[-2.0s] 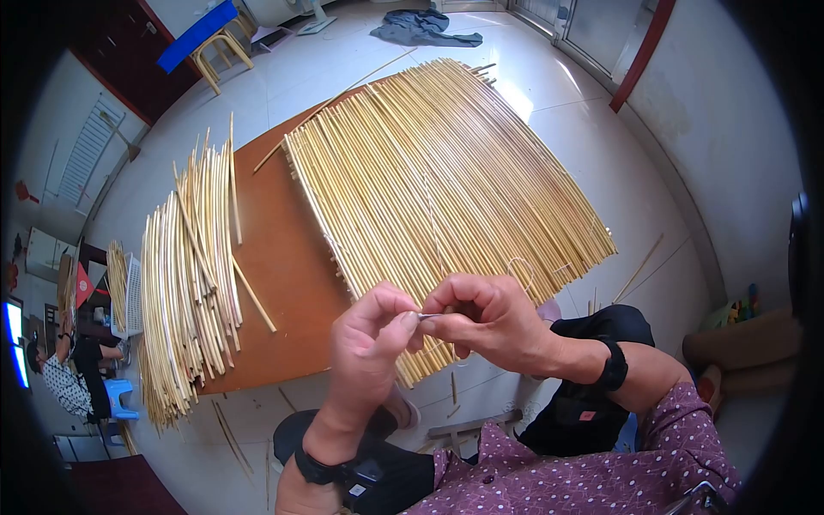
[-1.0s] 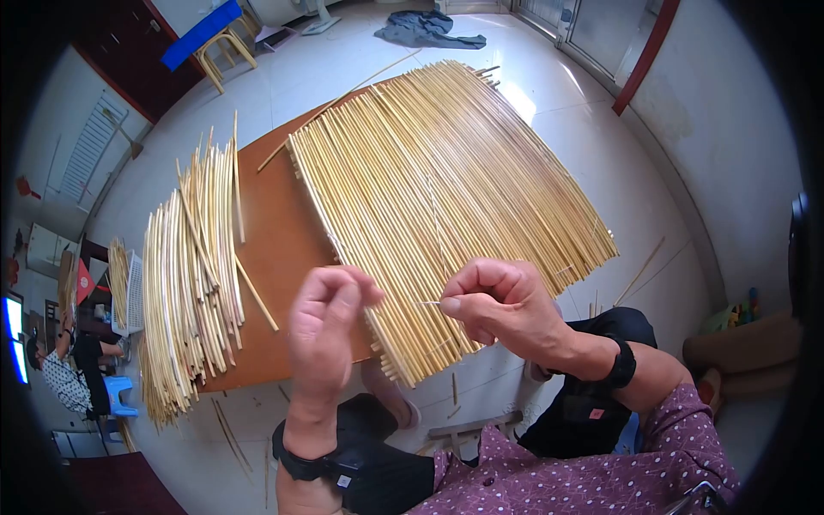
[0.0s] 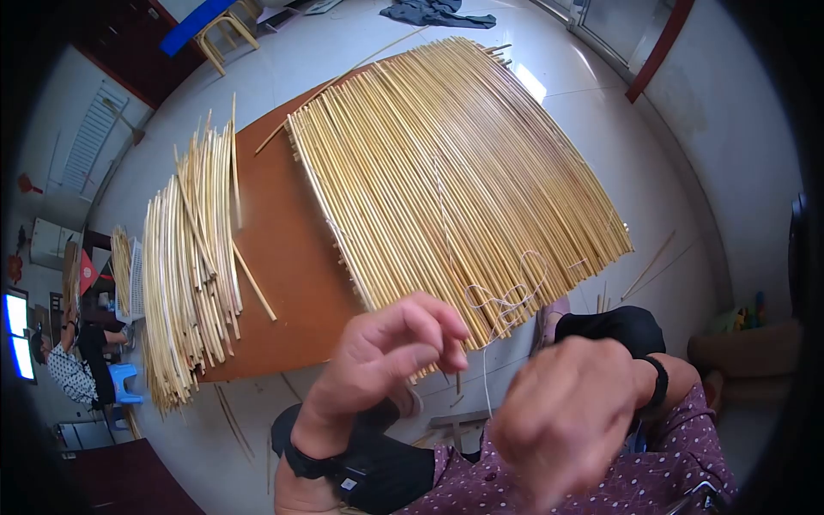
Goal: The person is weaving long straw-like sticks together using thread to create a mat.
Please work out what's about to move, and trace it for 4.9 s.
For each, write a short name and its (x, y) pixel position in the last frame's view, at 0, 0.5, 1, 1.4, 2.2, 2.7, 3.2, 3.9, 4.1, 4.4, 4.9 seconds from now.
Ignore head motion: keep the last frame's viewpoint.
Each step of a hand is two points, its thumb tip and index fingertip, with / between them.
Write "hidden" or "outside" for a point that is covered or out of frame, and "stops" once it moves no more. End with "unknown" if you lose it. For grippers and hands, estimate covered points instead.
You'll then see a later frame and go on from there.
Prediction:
white thread: (500, 306) (527, 268) (520, 267) (529, 263) (533, 298) (538, 305) (523, 311) (497, 310) (502, 310) (499, 310) (494, 312)
left hand: (433, 347)/(438, 351) (400, 335)/(401, 307) (357, 307)/(360, 305) (407, 327)/(408, 286) (475, 311)/(474, 279) (502, 312)/(505, 282) (482, 318)/(486, 284) (497, 351)/(500, 324) stops
right hand: (542, 489)/(533, 479) (428, 322)/(429, 330) (418, 327)/(419, 336) (436, 323)/(437, 330) outside outside outside outside outside outside outside

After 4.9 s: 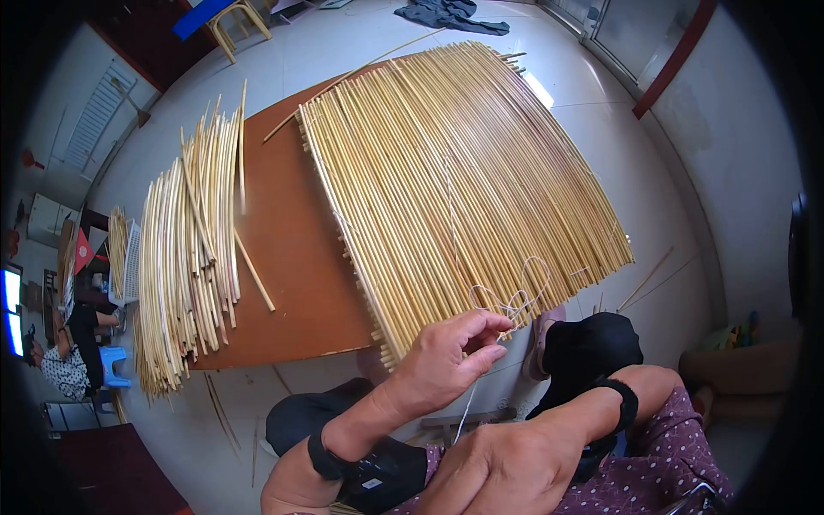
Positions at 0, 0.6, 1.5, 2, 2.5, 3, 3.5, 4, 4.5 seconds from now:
white thread: (515, 306) (531, 301) (481, 239) (550, 266) (545, 268) (552, 265) stops
sewing needle: hidden hidden hidden (433, 321) (424, 326) (451, 345) (470, 337) stops
left hand: (500, 353)/(504, 326) (501, 341)/(507, 317) (473, 317)/(472, 268) (440, 335)/(440, 275) (452, 342)/(430, 327) (445, 312)/(442, 302) (450, 325)/(440, 312) (461, 322)/(451, 303) (464, 332)/(452, 310)
right hand: outside outside (497, 276)/(487, 290) (455, 314)/(450, 319) (444, 321)/(443, 323) (460, 311)/(457, 317) (485, 312)/(485, 306) (486, 320)/(489, 315) (479, 328)/(484, 321)

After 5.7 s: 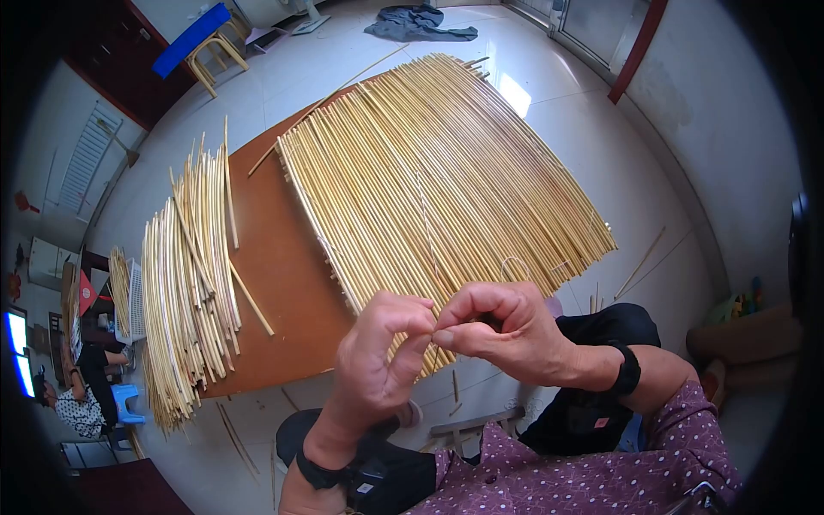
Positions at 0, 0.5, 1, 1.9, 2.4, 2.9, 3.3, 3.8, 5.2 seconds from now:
left hand: (433, 335)/(427, 328) (441, 343)/(446, 323) (437, 333)/(439, 326) stops
right hand: (441, 337)/(444, 335) (450, 325)/(451, 317) (448, 326)/(460, 317) (441, 332)/(448, 326) (438, 337)/(444, 328) (437, 336)/(442, 329) (432, 335)/(440, 326) (424, 330)/(432, 318) (414, 346)/(415, 347)

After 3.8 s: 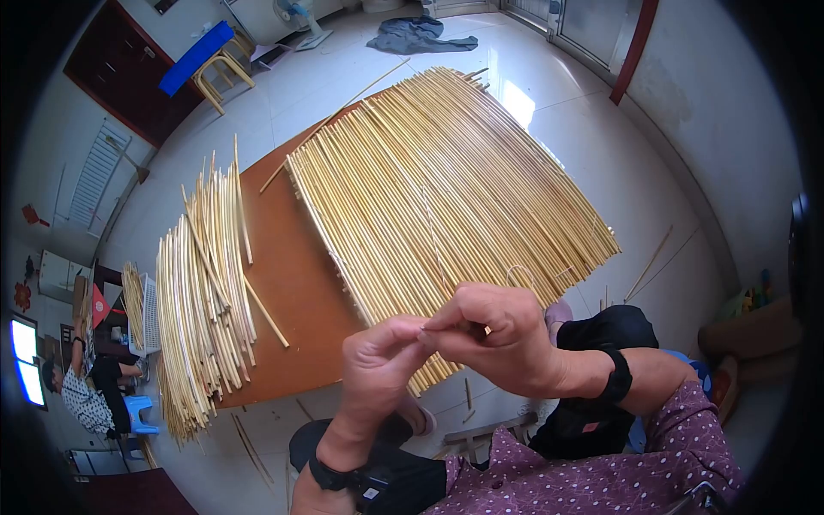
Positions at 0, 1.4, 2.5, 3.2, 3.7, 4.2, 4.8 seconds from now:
white thread: (520, 272) (512, 279) (518, 392) (485, 465) (463, 493) (451, 453) (450, 471)
sewing needle: hidden (416, 350) hidden (657, 345) (576, 371) (502, 385) hidden
right hand: (428, 337)/(435, 326) (419, 352)/(420, 353) (545, 319)/(547, 326) (655, 356)/(646, 373) (546, 430)/(549, 434) (506, 394)/(510, 399) (572, 475)/(571, 473)

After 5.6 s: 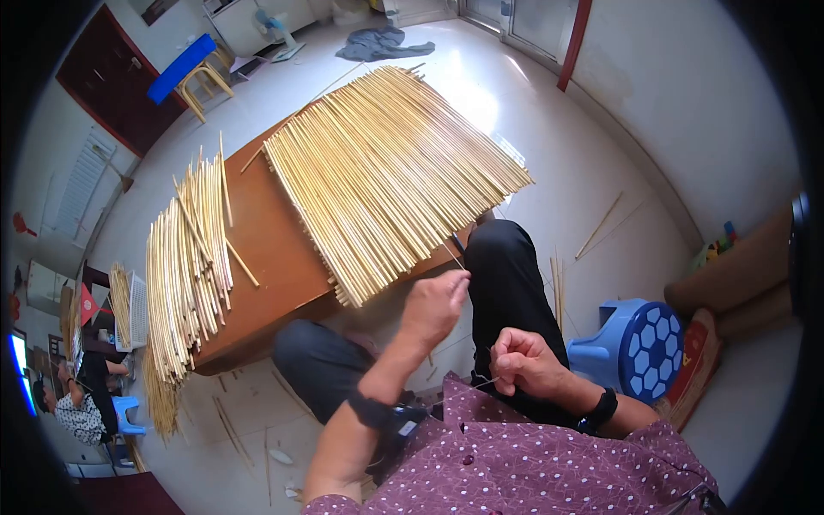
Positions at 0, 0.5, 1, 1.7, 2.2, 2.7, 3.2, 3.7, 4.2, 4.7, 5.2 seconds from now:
white thread: (455, 257) (302, 413) (426, 406) (459, 385) (358, 405) (361, 386) (380, 387) (386, 420) (378, 434) stops
left hand: (464, 279)/(464, 272) (231, 381)/(235, 377) (427, 381)/(439, 351) (386, 423)/(393, 414) (328, 220)/(321, 211) (333, 217)/(325, 216) (338, 220)/(334, 222) (343, 254)/(339, 257) (347, 293)/(348, 300) (350, 298)/(347, 307) (355, 308)/(355, 315)
right hand: (499, 359)/(503, 360) (533, 319)/(531, 321) (517, 349)/(515, 346) (575, 271)/(564, 278) (467, 392)/(469, 393) (491, 378)/(495, 380) (476, 333)/(477, 330) (482, 350)/(483, 349) (463, 358)/(463, 357) (452, 356)/(452, 357) (450, 357)/(448, 359)

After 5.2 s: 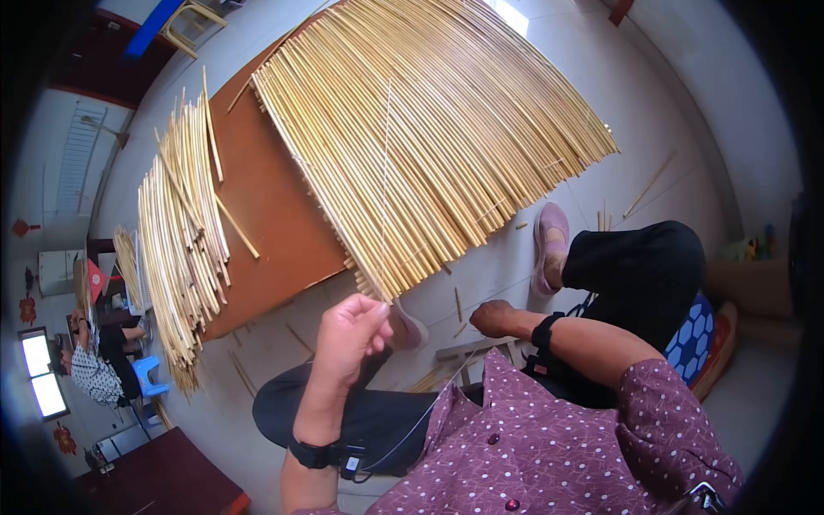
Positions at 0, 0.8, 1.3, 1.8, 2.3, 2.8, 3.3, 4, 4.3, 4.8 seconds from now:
white thread: (409, 433) (412, 431) (411, 431) (373, 168) (379, 164) (383, 175) (382, 183) (360, 128) stops
gray and white pen: hidden hidden hidden hidden hidden hidden (395, 352) (322, 223) (323, 211) (327, 202)
left hand: (382, 304)/(381, 312) (384, 302)/(384, 310) (383, 301)/(385, 313) (378, 286)/(375, 294) (380, 289)/(378, 299) (381, 288)/(380, 297) (380, 288)/(383, 297) (314, 215)/(334, 206) (304, 195)/(323, 200) (305, 182)/(321, 190)
right hand: (484, 326)/(481, 326) (478, 329)/(480, 326) (483, 326)/(481, 324) (494, 251)/(495, 246) (503, 202)/(500, 191) (506, 228)/(500, 218) (447, 380)/(437, 363) (377, 270)/(372, 269) (372, 234)/(376, 242) (372, 223)/(375, 231)

